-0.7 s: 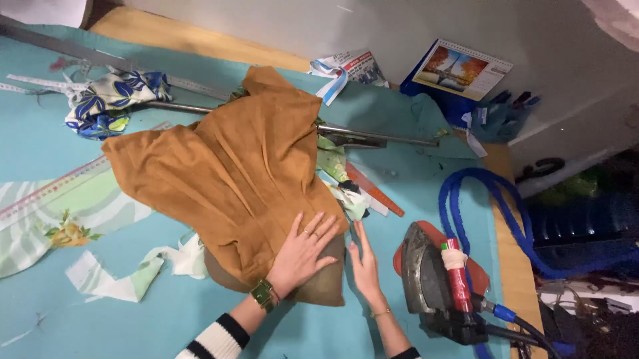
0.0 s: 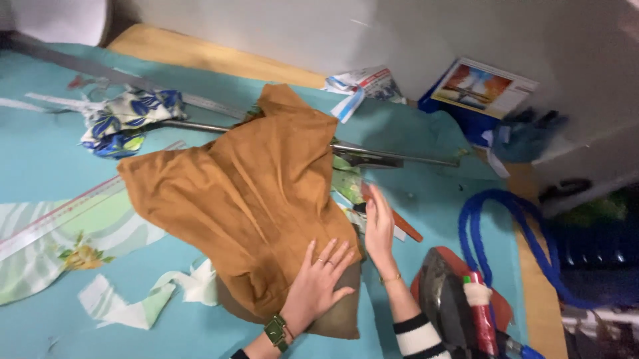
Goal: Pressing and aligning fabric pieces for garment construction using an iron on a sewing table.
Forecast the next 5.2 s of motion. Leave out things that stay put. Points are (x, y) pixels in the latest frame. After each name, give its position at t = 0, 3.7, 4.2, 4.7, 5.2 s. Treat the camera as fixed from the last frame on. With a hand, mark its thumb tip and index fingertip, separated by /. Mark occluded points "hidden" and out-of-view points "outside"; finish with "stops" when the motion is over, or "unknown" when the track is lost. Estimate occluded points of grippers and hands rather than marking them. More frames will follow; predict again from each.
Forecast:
blue and white floral cloth: (128, 120) hidden outside outside outside
left hand: (355, 292)/(355, 251) outside outside unknown

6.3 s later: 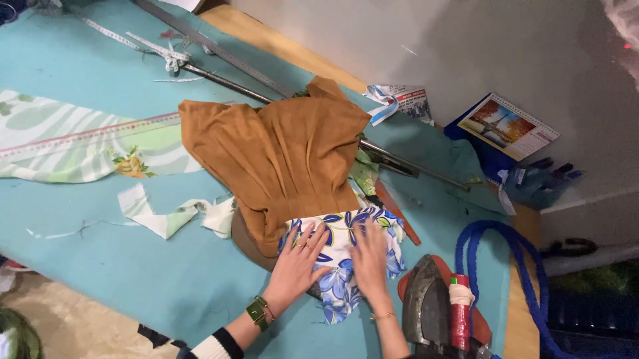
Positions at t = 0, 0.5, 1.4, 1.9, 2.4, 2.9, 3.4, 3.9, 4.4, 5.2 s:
blue and white floral cloth: (344, 254) (331, 234) stops
steam iron with red handle: (439, 309) (439, 303) (354, 233) (353, 234) (353, 237) (351, 237) (352, 236) (352, 235) (353, 233) (402, 255)
left hand: (334, 268)/(329, 230) (327, 269)/(315, 229) (323, 274)/(297, 235) (315, 272)/(294, 240) (304, 279)/(291, 255) (299, 272)/(290, 251) (290, 261)/(287, 248) (292, 237)/(289, 223) stops
right hand: (348, 245)/(356, 220) (445, 288)/(470, 271) (354, 244)/(358, 226) (353, 249)/(353, 224) (352, 250)/(352, 225) (353, 249)/(357, 228) (354, 243)/(361, 229) (353, 253)/(358, 228) (354, 252)/(359, 228) (397, 256)/(402, 247)

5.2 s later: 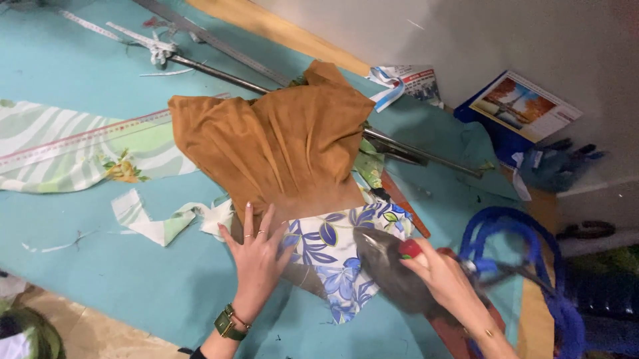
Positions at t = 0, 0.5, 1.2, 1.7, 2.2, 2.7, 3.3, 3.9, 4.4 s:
brown pleated garment: (276, 150) (276, 150) (276, 150) (276, 150) (276, 150) (277, 160) (204, 261) (168, 244) outside
blue and white floral cloth: (339, 254) (339, 254) (379, 283) (397, 248) (397, 234) stops
steam iron with red handle: (409, 271) (517, 356) (452, 318) stops
left hand: (295, 242)/(287, 228) (321, 233)/(322, 213) (379, 345)/(374, 346) (320, 281)/(317, 242) (314, 278)/(313, 242) (264, 230)/(272, 226) outside (40, 340)/(72, 300) unknown
right hand: (404, 260)/(409, 249) (508, 332)/(524, 337) (402, 315)/(415, 269) (429, 232)/(437, 214) (326, 255)/(324, 226) (337, 238)/(331, 219) (312, 279)/(304, 271) (208, 227)/(212, 228) outside

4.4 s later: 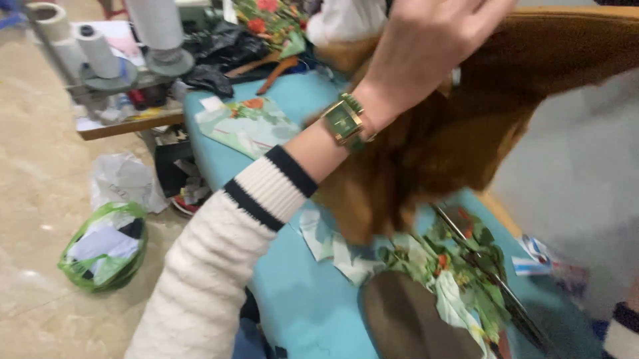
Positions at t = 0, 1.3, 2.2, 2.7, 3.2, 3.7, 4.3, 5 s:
brown pleated garment: (449, 125) (367, 202) (375, 203) (403, 233) (395, 240) stops
left hand: outside (389, 248)/(382, 246) (416, 192)/(421, 191) (420, 314)/(421, 315) (392, 340)/(399, 330) outside/(450, 342) outside/(448, 341) outside
right hand: (560, 145)/(549, 133) (407, 276)/(414, 259) (523, 267)/(529, 253) outside/(521, 330) outside outside/(460, 344) outside outside

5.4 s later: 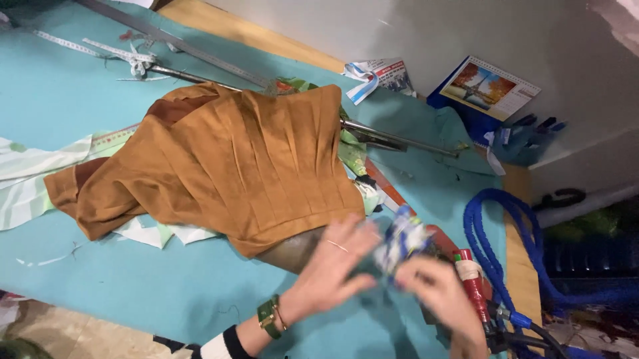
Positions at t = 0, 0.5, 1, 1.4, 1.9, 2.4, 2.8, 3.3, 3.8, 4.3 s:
blue and white floral cloth: (402, 244) (339, 316) (314, 259) (307, 256) stops
steam iron with red handle: (459, 291) (459, 291) (459, 291) (459, 291) (443, 277) (353, 242) (312, 224) (311, 218) (313, 210) (312, 205)
left hand: (375, 279)/(380, 237) (313, 289)/(307, 287) (277, 228)/(268, 231) (317, 250)/(313, 216) (305, 255)/(295, 219) (295, 258)/(278, 222) (290, 252)/(267, 236) (266, 237)/(261, 236) (261, 234)/(254, 242) (257, 233)/(252, 242)
right hand: (399, 277)/(401, 285) (392, 289)/(397, 293) (378, 191)/(379, 193) (310, 241)/(310, 209) (450, 266)/(472, 252) (364, 240)/(367, 225) (329, 238)/(344, 221) (330, 239)/(348, 225) (331, 234)/(349, 224) (330, 233)/(351, 226)

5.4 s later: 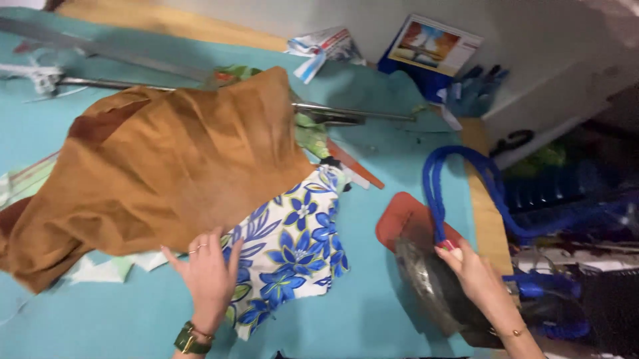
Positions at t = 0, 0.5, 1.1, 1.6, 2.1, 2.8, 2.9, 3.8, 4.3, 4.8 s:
brown pleated garment: (170, 170) (170, 170) (170, 170) (170, 170) (170, 170) (158, 174) (164, 179) (133, 176) (150, 187) (150, 187)
blue and white floral cloth: (290, 247) (290, 249) outside outside stops
steam iron with red handle: (444, 284) (436, 254) (405, 259) (366, 254) stops
left hand: (241, 240)/(222, 231) (244, 234)/(241, 237) (4, 155)/outside (297, 236)/(289, 206) (251, 241)/(247, 242) (201, 235)/(191, 232) (194, 231)/(186, 229) (197, 245)/(210, 240) (257, 259)/(234, 223) (254, 258)/(234, 225)
right hand: (437, 253)/(454, 259) (423, 222)/(440, 231) (432, 270)/(457, 242) (432, 287)/(463, 255) (283, 233)/(281, 215) (305, 183)/(289, 177) (301, 173)/(286, 171) (299, 176)/(275, 164) (267, 230)/(253, 202) (282, 216)/(279, 186)

